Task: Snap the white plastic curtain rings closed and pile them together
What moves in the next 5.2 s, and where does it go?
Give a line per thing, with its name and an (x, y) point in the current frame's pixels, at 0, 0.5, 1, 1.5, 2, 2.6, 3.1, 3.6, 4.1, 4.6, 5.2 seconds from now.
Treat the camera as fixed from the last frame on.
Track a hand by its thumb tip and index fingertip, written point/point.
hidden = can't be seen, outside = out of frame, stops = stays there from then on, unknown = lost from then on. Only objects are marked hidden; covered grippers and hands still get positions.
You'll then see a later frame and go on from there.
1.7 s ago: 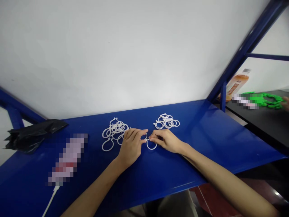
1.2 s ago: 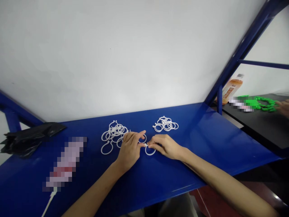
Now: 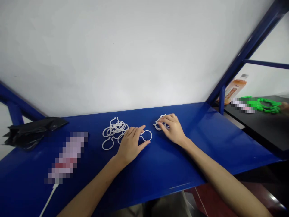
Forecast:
white plastic curtain ring: (147, 136) (153, 143) (148, 140) (152, 147) (151, 146) (155, 132) (160, 121) hidden hidden hidden hidden
white plastic curtain ring: hidden hidden hidden hidden hidden hidden hidden (135, 133) (144, 134) (142, 140) (146, 139)
left hand: (148, 139)/(146, 126) (148, 141)/(151, 141) (145, 135)/(146, 138) (145, 139)/(146, 144) (144, 139)/(147, 145) (141, 135)/(141, 128) (135, 135)/(136, 135) (136, 136)/(136, 131) (141, 133)/(138, 126) (139, 130)/(138, 134) (142, 132)/(141, 134)
right hand: (158, 123)/(157, 123) (150, 138)/(150, 139) (150, 139)/(148, 136) (151, 141)/(148, 144) (152, 141)/(149, 143) (156, 128)/(154, 127) (157, 117)/(159, 119) (154, 120)/(153, 119) (146, 130)/(144, 130) (141, 134)/(141, 136) (145, 133)/(143, 136)

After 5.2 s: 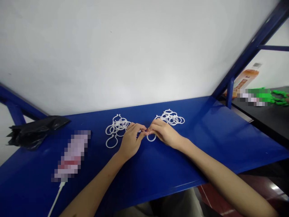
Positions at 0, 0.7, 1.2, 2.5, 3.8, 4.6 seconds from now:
white plastic curtain ring: (151, 136) (173, 123) (172, 127) stops
white plastic curtain ring: (139, 137) (140, 137) (142, 139) (158, 146) (180, 124) hidden
white plastic curtain ring: hidden hidden hidden (132, 140) (141, 140) (152, 141)
left hand: (147, 130)/(146, 131) (145, 135)/(145, 129) (146, 137)/(147, 134) (154, 136)/(153, 143) (139, 134)/(139, 137) (148, 136)/(147, 137)
right hand: (150, 131)/(148, 133) (172, 120)/(170, 120) (170, 119)/(169, 117) (157, 140)/(153, 143) (179, 120)/(175, 119) (155, 142)/(156, 135)

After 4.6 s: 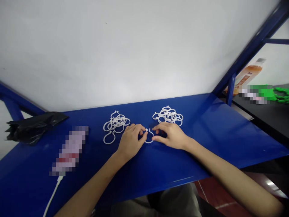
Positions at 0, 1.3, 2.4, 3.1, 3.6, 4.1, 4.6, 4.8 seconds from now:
white plastic curtain ring: (149, 137) (154, 143) (179, 114) hidden hidden hidden hidden hidden
white plastic curtain ring: hidden hidden (136, 122) (148, 132) (150, 129) (154, 134) (155, 138) (151, 132)
left hand: (145, 132)/(144, 133) (149, 138)/(149, 140) (136, 126)/(136, 126) (147, 136)/(148, 137) (148, 134)/(150, 135) (154, 138)/(155, 131) (151, 132)/(147, 136) (146, 127)/(142, 134)
right hand: (152, 139)/(153, 131) (155, 137)/(155, 141) (179, 111)/(177, 111) (181, 109)/(179, 110) (182, 107)/(180, 108) (156, 129)/(153, 130) (154, 134)/(149, 132) (153, 138)/(148, 130)

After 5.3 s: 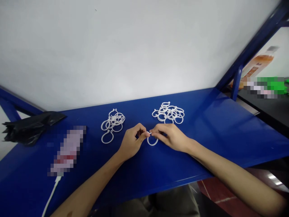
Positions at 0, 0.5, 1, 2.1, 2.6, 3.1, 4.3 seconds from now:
white plastic curtain ring: (152, 140) (156, 129) (179, 108) hidden hidden hidden hidden
white plastic curtain ring: hidden hidden hidden (147, 126) (148, 129) (149, 128) (173, 101)
left hand: (151, 131)/(145, 136) (149, 129)/(147, 128) (128, 123)/(130, 119) (143, 132)/(147, 130) (145, 133)/(140, 132) (138, 125)/(134, 121) (146, 129)/(143, 121)
right hand: (153, 134)/(152, 135) (159, 124)/(154, 124) (180, 103)/(178, 103) (163, 116)/(161, 107) (152, 134)/(151, 130) (153, 134)/(152, 129) (174, 99)/(173, 99)

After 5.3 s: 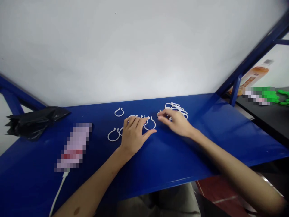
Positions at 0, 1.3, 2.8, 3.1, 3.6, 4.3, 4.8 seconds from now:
white plastic curtain ring: (150, 124) (162, 124) hidden hidden hidden hidden hidden
white plastic curtain ring: hidden hidden (151, 125) (157, 127) (158, 131) (157, 138) (175, 110)
white plastic curtain ring: hidden hidden hidden (149, 120) (147, 122) (144, 124) (143, 125)
left hand: (154, 129)/(149, 119) (145, 127)/(145, 126) (151, 129)/(152, 120) (150, 126)/(151, 123) (152, 129)/(154, 123) (150, 128)/(152, 133) (145, 129)/(144, 124)
right hand: (159, 117)/(158, 117) (162, 120)/(158, 119) (156, 127)/(155, 129) (157, 123)/(158, 129) (157, 123)/(159, 130) (156, 132)/(154, 134) (172, 107)/(169, 107)

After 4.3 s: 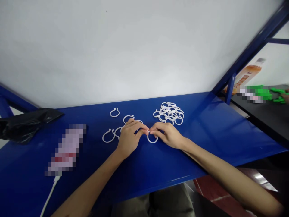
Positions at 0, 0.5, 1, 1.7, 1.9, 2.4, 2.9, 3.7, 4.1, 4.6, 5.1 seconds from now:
white plastic curtain ring: (152, 137) (171, 109) hidden hidden hidden hidden hidden hidden hidden hidden hidden
white plastic curtain ring: (139, 124) (139, 125) (141, 124) (148, 125) (150, 128) (150, 129) (179, 107) hidden hidden hidden hidden
white plastic curtain ring: (128, 119) (128, 119) (128, 119) (128, 119) (128, 119) (128, 119) (138, 124) (141, 125) (146, 126) (149, 136) (169, 100)
left hand: (145, 127)/(147, 132) (141, 128)/(140, 124) (140, 127)/(140, 129) (141, 125)/(146, 121) (143, 125)/(146, 123) (143, 124)/(141, 120) (139, 126)/(139, 127) (144, 125)/(145, 117) (143, 122)/(142, 121) (144, 127)/(144, 132) (135, 126)/(133, 127)
right hand: (151, 131)/(149, 134) (167, 107)/(164, 106) (162, 104)/(162, 106) (148, 128)/(145, 120) (151, 124)/(149, 124) (150, 125)/(147, 126) (179, 103)/(177, 103) (144, 138)/(147, 132) (150, 123)/(148, 123) (149, 133)/(146, 135) (168, 97)/(165, 98)

